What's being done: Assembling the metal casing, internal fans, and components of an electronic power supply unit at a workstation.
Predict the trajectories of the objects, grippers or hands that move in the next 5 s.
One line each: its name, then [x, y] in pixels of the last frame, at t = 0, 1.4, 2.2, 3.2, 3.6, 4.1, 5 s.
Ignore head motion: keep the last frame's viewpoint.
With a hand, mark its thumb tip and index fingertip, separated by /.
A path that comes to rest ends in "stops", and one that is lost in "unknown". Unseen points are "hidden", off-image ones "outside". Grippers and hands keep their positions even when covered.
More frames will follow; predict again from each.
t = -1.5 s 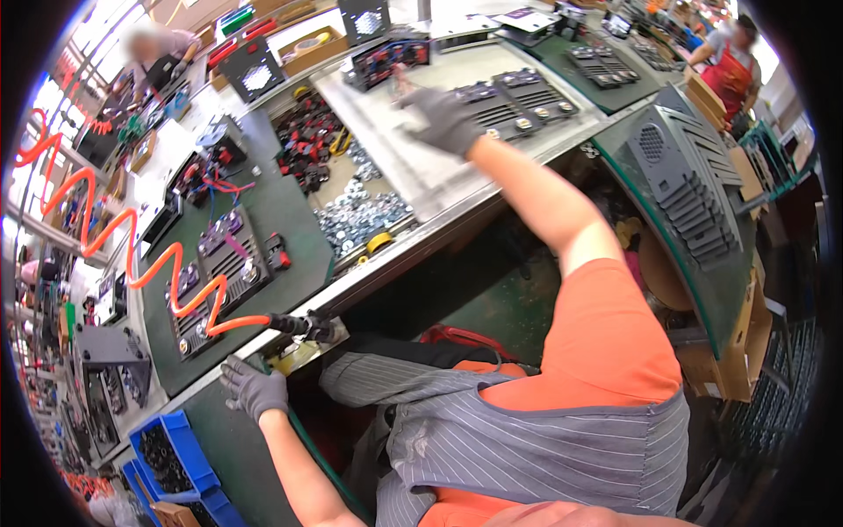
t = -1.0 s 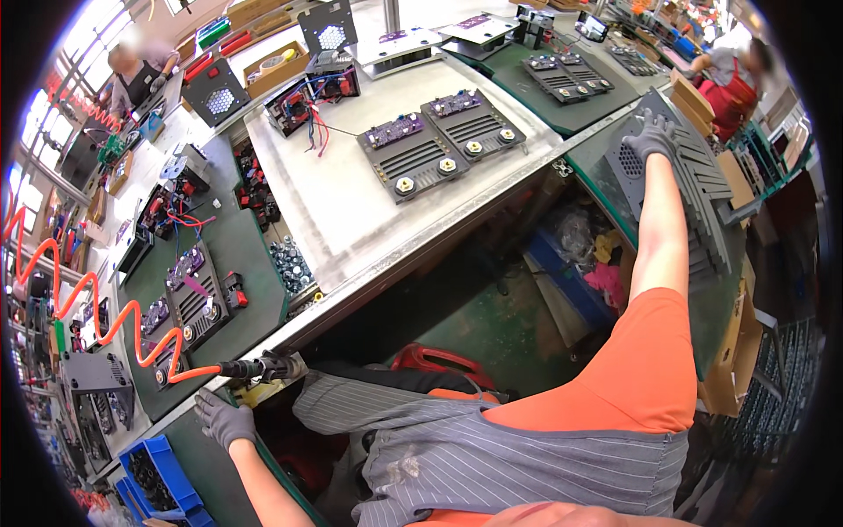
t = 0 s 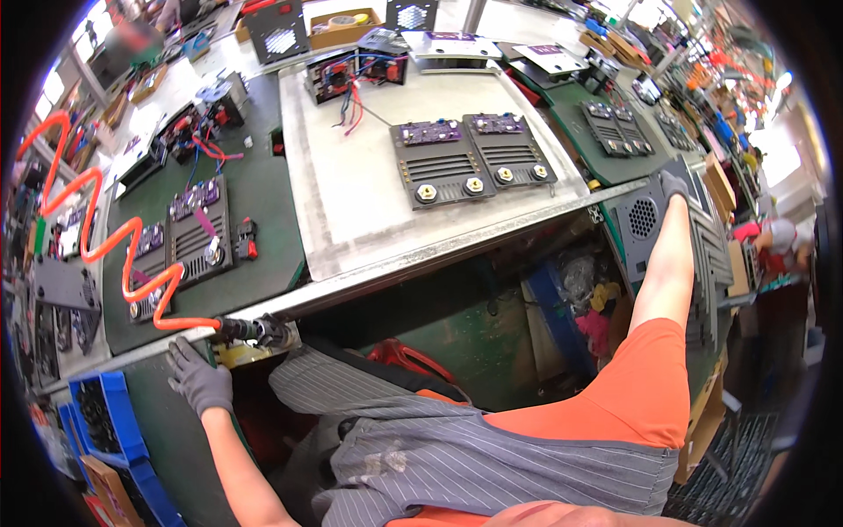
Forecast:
gray vented metal casing panel: [655, 217] outside [238, 486] stops
gray vented metal casing panel: hidden [235, 474] [199, 432] [196, 424] stops
left hand: [214, 369]/[176, 338] outside [318, 502]/[277, 490] [303, 501]/[273, 485] [299, 501]/[270, 486] [301, 503]/[270, 486] [224, 463]/[194, 456]
right hand: [658, 170]/[671, 179] [219, 410]/[212, 404] [207, 385]/[189, 362] [128, 415]/[99, 388] [115, 396]/[106, 391] [108, 422]/[104, 421] [211, 442]/[175, 427]

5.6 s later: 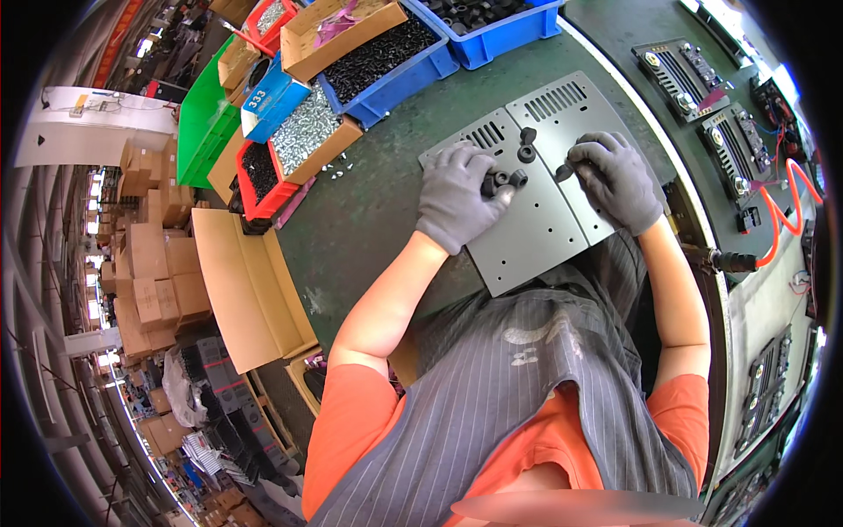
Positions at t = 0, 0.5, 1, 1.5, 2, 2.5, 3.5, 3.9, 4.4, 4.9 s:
pneumatic screwdriver with orange hose: [717, 261] [717, 261] [717, 261] [717, 261] [717, 261] [698, 263] [582, 304] [567, 312] [596, 314] [617, 274]
handful of silver screws: hidden hidden hidden hidden hidden [293, 118] [484, 245] [516, 264] [524, 262] hidden
left hand: [506, 190]/[497, 163] [525, 185]/[519, 163] [488, 192]/[482, 155] [336, 104]/[326, 86] [320, 116]/[313, 109] [283, 109]/[291, 104] [482, 204]/[502, 234] [515, 214]/[536, 259] [525, 213]/[543, 255] [527, 221]/[543, 243]
right hand: [584, 165]/[579, 155] [539, 64]/[534, 51] [559, 139]/[553, 130] [654, 216]/[646, 205] [693, 282]/[702, 261] [683, 266]/[694, 242] [670, 260]/[698, 187] [671, 268]/[698, 212] [686, 276]/[715, 230] [709, 253]/[717, 191]

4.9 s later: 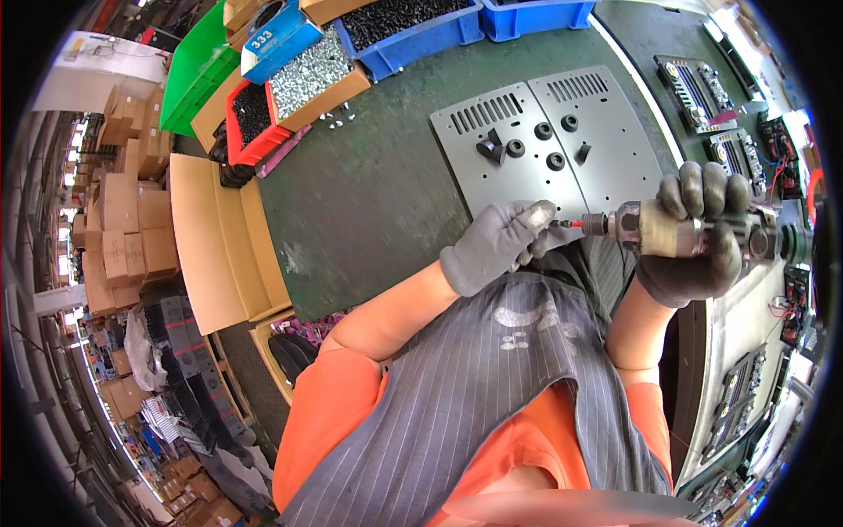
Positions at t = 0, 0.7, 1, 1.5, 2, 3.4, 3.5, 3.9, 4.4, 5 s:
pneumatic screwdriver with orange hose: [688, 231] [673, 139] [626, 80] [466, 39] [435, 32] [674, 135] [672, 123] [629, 42] [536, 13] [651, 84]
black rubber foot: [494, 137] [494, 137] [494, 137] [494, 137] [494, 137] hidden hidden [518, 103] stops
left hand: [542, 193]/[551, 219] [484, 102]/[464, 93] [458, 121]/[446, 99] [461, 135]/[452, 125] [451, 123]/[447, 116] [489, 134]/[483, 122] [490, 118]/[479, 108] [514, 109]/[508, 94] [498, 85]/[491, 72] [480, 122]/[503, 122]
right hand: [725, 246]/[736, 192] [680, 134]/[681, 89] [618, 64]/[618, 27] [417, 47]/[418, 23] [386, 49]/[388, 24] [693, 130]/[690, 87] [684, 116]/[682, 78] [613, 25]/[616, 5] [499, 17]/[506, 1] [635, 63]/[643, 8]

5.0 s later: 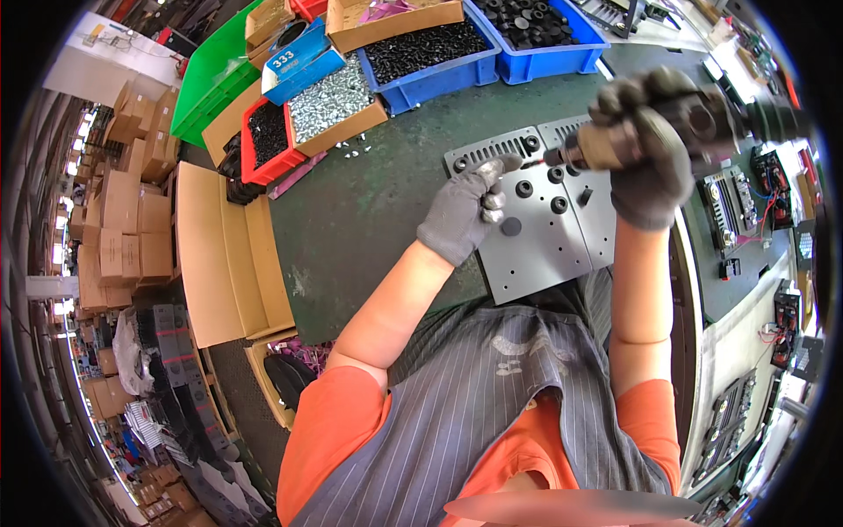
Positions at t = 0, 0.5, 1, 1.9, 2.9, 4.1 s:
pneumatic screwdriver with orange hose: [652, 134] [704, 231] [691, 152] [579, 58] [713, 222] [647, 64]
black rubber foot: [555, 175] [555, 175] [550, 162] [556, 137] stops
black rubber foot: [574, 169] [574, 169] [574, 169] [574, 169] [574, 169] [607, 126]
left hand: [492, 164]/[513, 165] [543, 193]/[569, 201] [548, 165]/[543, 148] [483, 139]/[501, 139] [558, 183]/[579, 185] [601, 129]/[598, 121]
right hand: [641, 121]/[652, 69] [708, 243]/[732, 187] [689, 133]/[692, 106] [547, 56]/[553, 40] [715, 234]/[737, 186] [625, 53]/[633, 38]

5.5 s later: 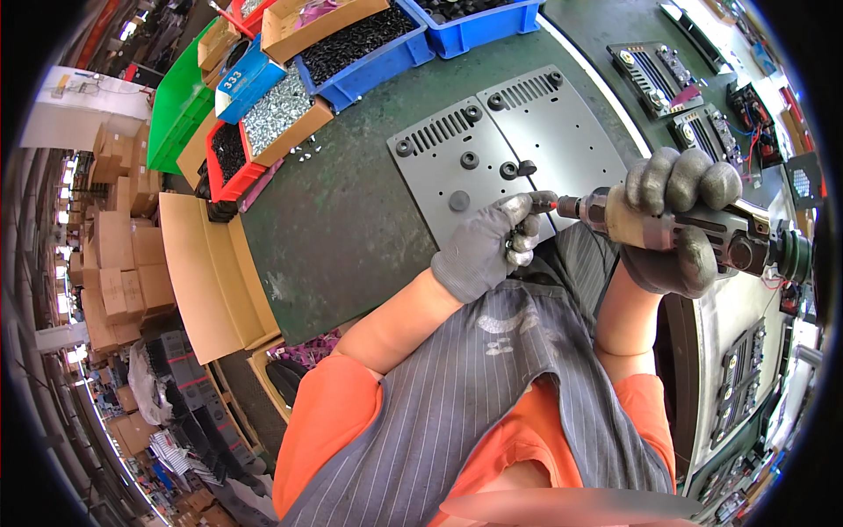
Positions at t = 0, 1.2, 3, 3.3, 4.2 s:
pneumatic screwdriver with orange hose: [678, 227] [725, 173] [697, 202] [699, 210] [623, 137]
black rubber foot: [527, 167] [624, 178] stops
black rubber foot: [508, 170] [508, 170] hidden [540, 182] [564, 211]
left hand: [519, 195]/[550, 204] [619, 185]/[611, 171] [538, 193]/[537, 176] [542, 194]/[534, 174] [518, 156]/[527, 147]
right hand: [696, 252]/[710, 194] [724, 153]/[728, 122] [728, 202]/[723, 147] [715, 207]/[712, 153] [598, 151]/[583, 94]

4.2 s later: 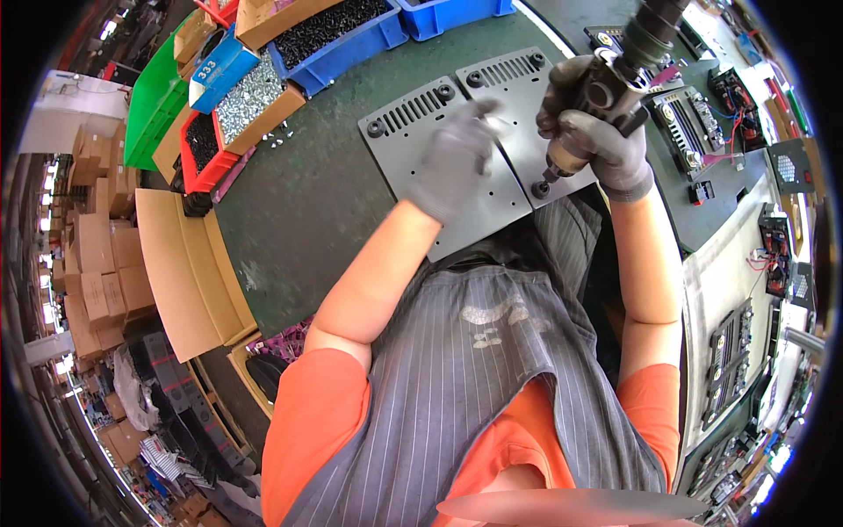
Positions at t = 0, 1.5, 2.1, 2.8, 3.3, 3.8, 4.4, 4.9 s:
pneumatic screwdriver with orange hose: [599, 108] [622, 191] [640, 207] [627, 183] [580, 149] [603, 192] [593, 190] [615, 189]
handful of silver screws: hidden hidden [485, 221] [468, 207] [456, 197] [444, 226] hidden hidden
black rubber foot: [442, 138] [442, 138] [442, 138] [516, 205] [509, 204] stops
left hand: [493, 134]/[501, 125] [467, 173]/[499, 164] [485, 176]/[518, 187] [518, 216]/[514, 195] [463, 172]/[477, 159] [449, 189]/[465, 212] [440, 171]/[443, 228] [442, 188]/[433, 169]
right hand: [574, 121]/[557, 66] [665, 212]/[679, 136] [687, 225]/[700, 146] [616, 172]/[627, 116] [531, 157]/[540, 119] [646, 212]/[660, 104] [645, 209]/[656, 108] [664, 196]/[654, 117]

